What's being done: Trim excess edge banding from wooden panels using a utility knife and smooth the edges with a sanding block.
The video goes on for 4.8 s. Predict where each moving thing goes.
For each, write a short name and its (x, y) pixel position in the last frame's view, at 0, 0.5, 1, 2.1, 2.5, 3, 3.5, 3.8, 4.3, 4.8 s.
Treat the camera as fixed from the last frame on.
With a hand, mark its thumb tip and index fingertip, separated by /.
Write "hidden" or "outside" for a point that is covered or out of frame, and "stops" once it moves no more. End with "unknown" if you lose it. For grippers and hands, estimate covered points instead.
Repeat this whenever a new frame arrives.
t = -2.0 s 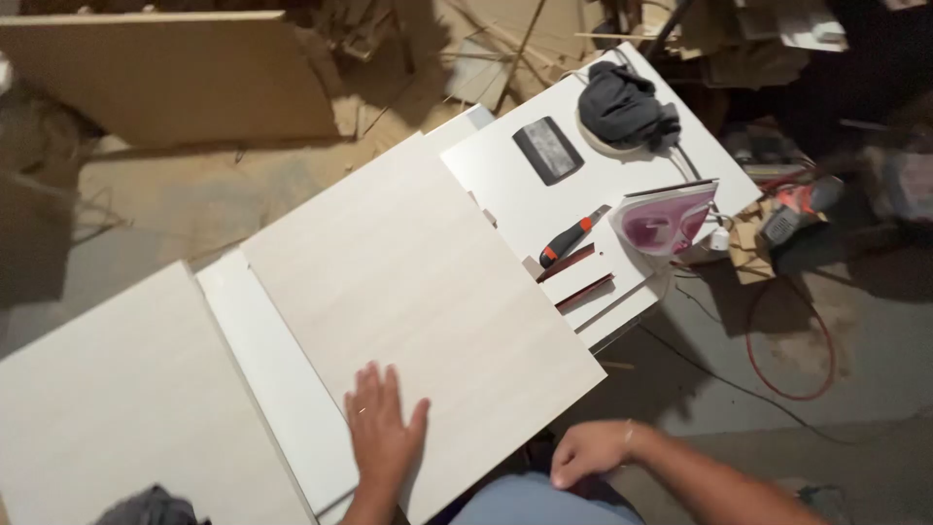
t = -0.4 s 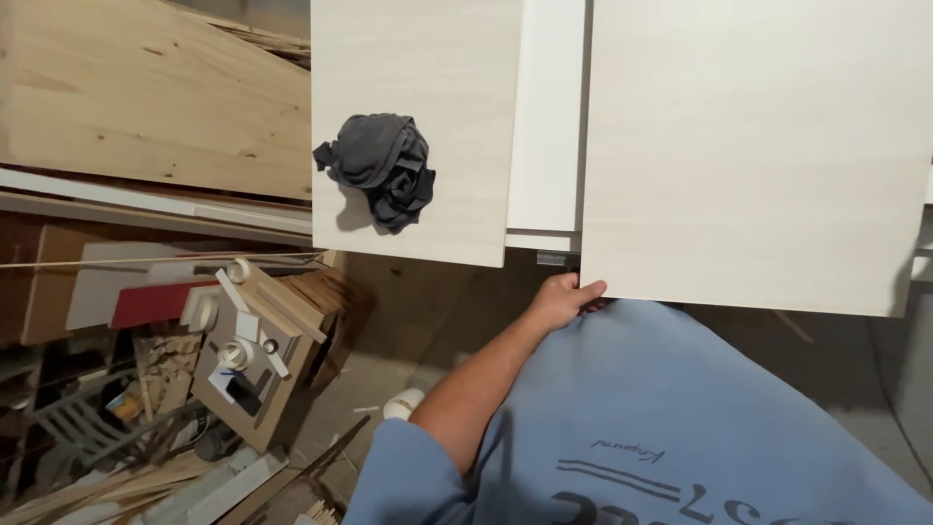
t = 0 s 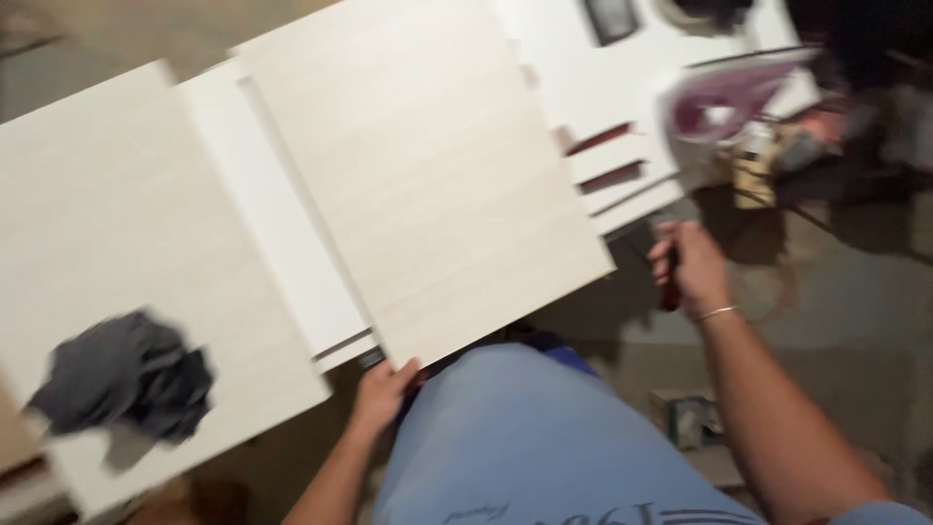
black and orange utility knife: (669, 271) (647, 315) (627, 316) (597, 288) (595, 295) (596, 292) (614, 300) (618, 298) (613, 325) (630, 312)
light wood-grain panel: (423, 172) (437, 153) (469, 128) (484, 131) (482, 133) (482, 133) (488, 132) (495, 132) (495, 130) (482, 141)
left hand: (416, 362)/(420, 370) (481, 259)/(450, 221) (545, 159)/(514, 107) stops
right hand: (680, 227)/(660, 231) (633, 282)/(619, 271) (615, 294)/(599, 288) (589, 277)/(585, 292) (587, 283)/(584, 295) (590, 280)/(590, 296) (602, 270)/(585, 287) (607, 272)/(589, 287) (604, 295)/(597, 310) (625, 288)/(597, 290)

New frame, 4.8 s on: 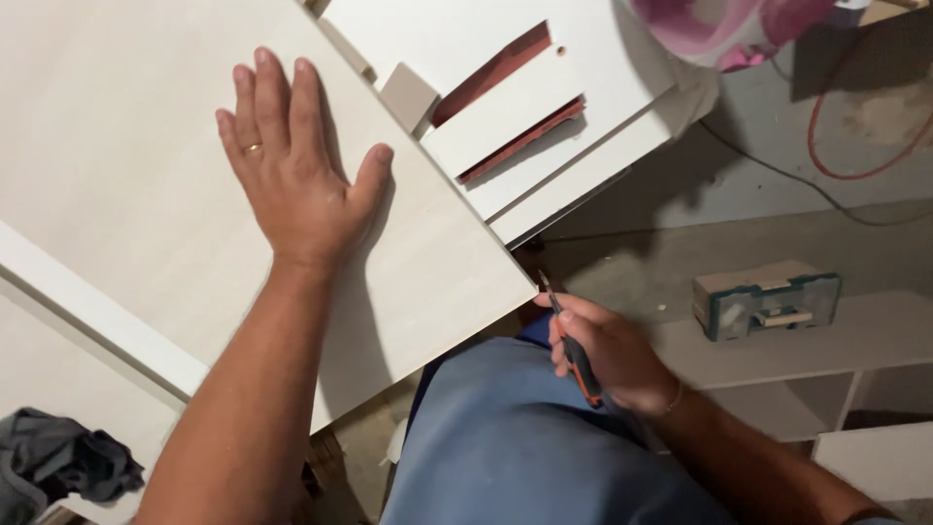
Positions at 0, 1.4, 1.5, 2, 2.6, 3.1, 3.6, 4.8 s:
black and orange utility knife: (573, 350) (562, 319) (560, 318) (560, 326) (551, 316) (565, 302) (561, 279) (549, 310)
light wood-grain panel: (241, 182) (255, 185) (253, 185) (254, 189) (256, 186) (262, 178) (290, 153) (293, 149)
right hand: (567, 313)/(537, 302) (567, 314)/(541, 293) (566, 316)/(540, 294) (567, 318)/(539, 298) (559, 316)/(536, 298) (563, 290)/(539, 279) (536, 269)/(535, 260) (529, 280)/(526, 301)

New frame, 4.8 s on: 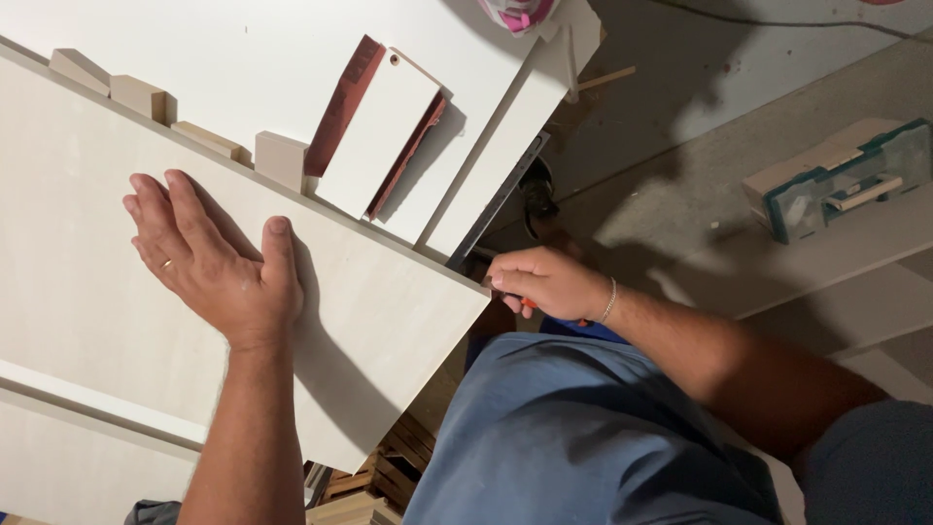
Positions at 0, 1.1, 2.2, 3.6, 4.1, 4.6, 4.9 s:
black and orange utility knife: (525, 300) (505, 297) (542, 310) (509, 280) (513, 283) (542, 346) (543, 345)
light wood-grain panel: (182, 255) (174, 257) (171, 256) (150, 308) (161, 312) (153, 312) (119, 328)
left hand: (274, 217)/(169, 174) (273, 216)/(168, 175) (271, 216)/(167, 175) (274, 214)/(160, 171) (272, 209)/(165, 169) (273, 210)/(161, 165) (273, 277)/(182, 210)
right hand: (494, 277)/(499, 299) (499, 281)/(501, 306) (516, 279)/(512, 305) (519, 283)/(515, 277) (522, 287)/(528, 285) (504, 297)/(502, 310) (507, 292)/(502, 304)

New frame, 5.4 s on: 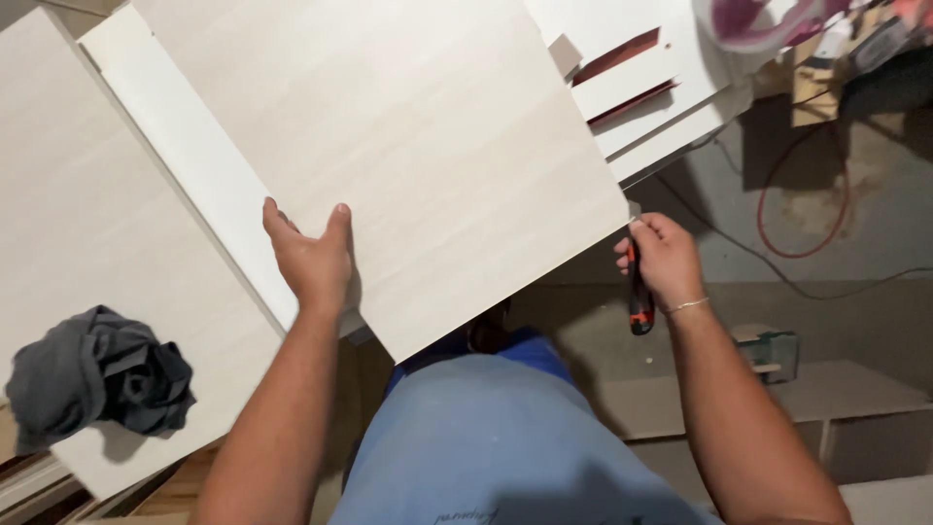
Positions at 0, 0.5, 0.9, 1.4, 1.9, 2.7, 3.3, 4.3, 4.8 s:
black and orange utility knife: (637, 277) (629, 277) (623, 286) (621, 287) (584, 306) (490, 366) (499, 391) (636, 216) (633, 220)
light wood-grain panel: (379, 109) (375, 117) (382, 110) (380, 101) (384, 114) (390, 133) (390, 128) (399, 111) (396, 116)
left hand: (346, 216)/(275, 204) (325, 195)/(288, 217) (346, 201)/(265, 186) (478, 229)/(463, 119) (475, 230)/(459, 119) (477, 229)/(461, 118) (482, 233)/(466, 119) (479, 225)/(458, 118) (476, 225)/(457, 117)
right hand: (636, 226)/(625, 227) (629, 228)/(620, 229) (624, 234)/(615, 235) (622, 235)/(613, 246) (588, 256)/(579, 272) (483, 316)/(477, 329) (488, 356)/(483, 362) (644, 223)/(640, 235) (640, 226)/(642, 246)

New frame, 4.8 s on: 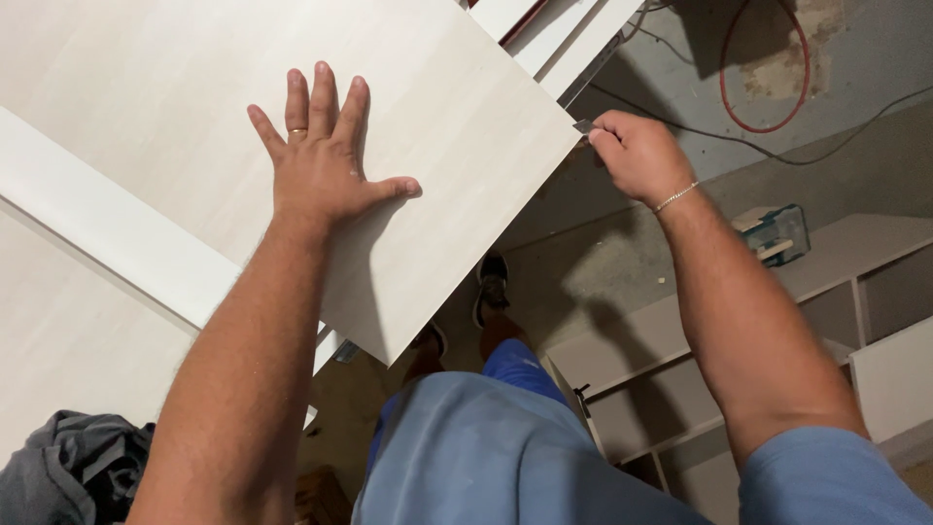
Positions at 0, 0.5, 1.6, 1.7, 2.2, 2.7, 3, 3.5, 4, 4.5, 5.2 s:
black and orange utility knife: (588, 131) (611, 204) (568, 249) (552, 268) (547, 271) (484, 336) (491, 329) (453, 372) (432, 404) (489, 375) (611, 201)
light wood-grain panel: (289, 99) (288, 99) (283, 98) (283, 97) (276, 99) (280, 105) (285, 107) (296, 130) (300, 135) (285, 124) (267, 107)
right hand: (597, 135)/(606, 156) (587, 151)/(578, 166) (544, 191)/(540, 208) (527, 211)/(524, 228) (523, 215)/(520, 234) (462, 287)/(457, 301) (474, 278)/(468, 295) (438, 323)/(431, 339) (408, 358)/(405, 374) (470, 350)/(466, 356) (596, 143)/(586, 155)

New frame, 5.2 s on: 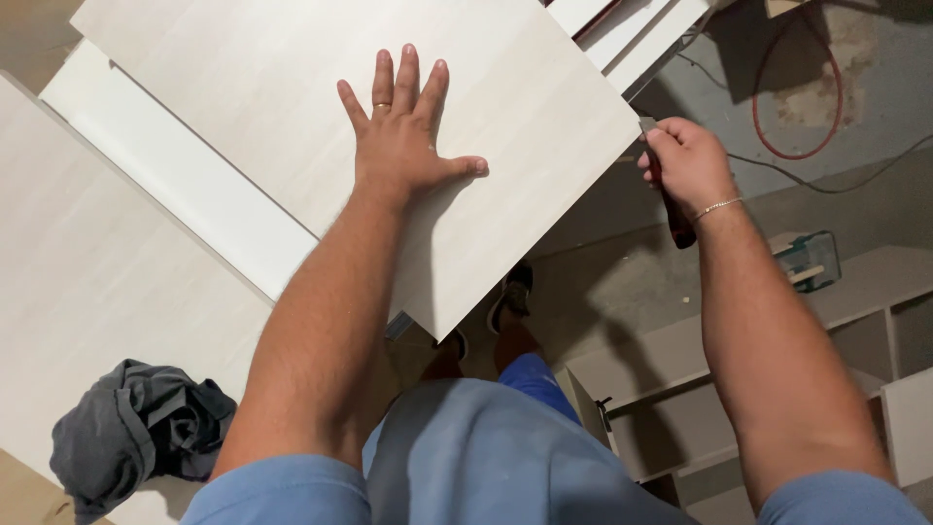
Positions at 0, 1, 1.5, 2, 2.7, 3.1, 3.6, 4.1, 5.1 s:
black and orange utility knife: (666, 193) (614, 238) (515, 308) (531, 328) (556, 305) (523, 338) (512, 353) (501, 366) (529, 405)
light wood-grain panel: (357, 76) (359, 81) (367, 88) (368, 95) (386, 108) (386, 117) (392, 119) (397, 122) (389, 113)
left hand: (489, 170)/(442, 62) (488, 170)/(442, 61) (475, 156)/(432, 68) (328, 189)/(258, 201) (370, 226)/(359, 245) (367, 227)/(358, 247) (369, 228)/(360, 248) (371, 229)/(361, 247) (377, 233)/(359, 251)
right hand: (655, 135)/(644, 147) (597, 190)/(588, 203) (508, 281)/(504, 286) (500, 280)/(495, 281) (533, 254)/(525, 260) (499, 293)/(492, 295) (488, 307)/(482, 310) (476, 324)/(469, 328) (499, 368)/(493, 374)

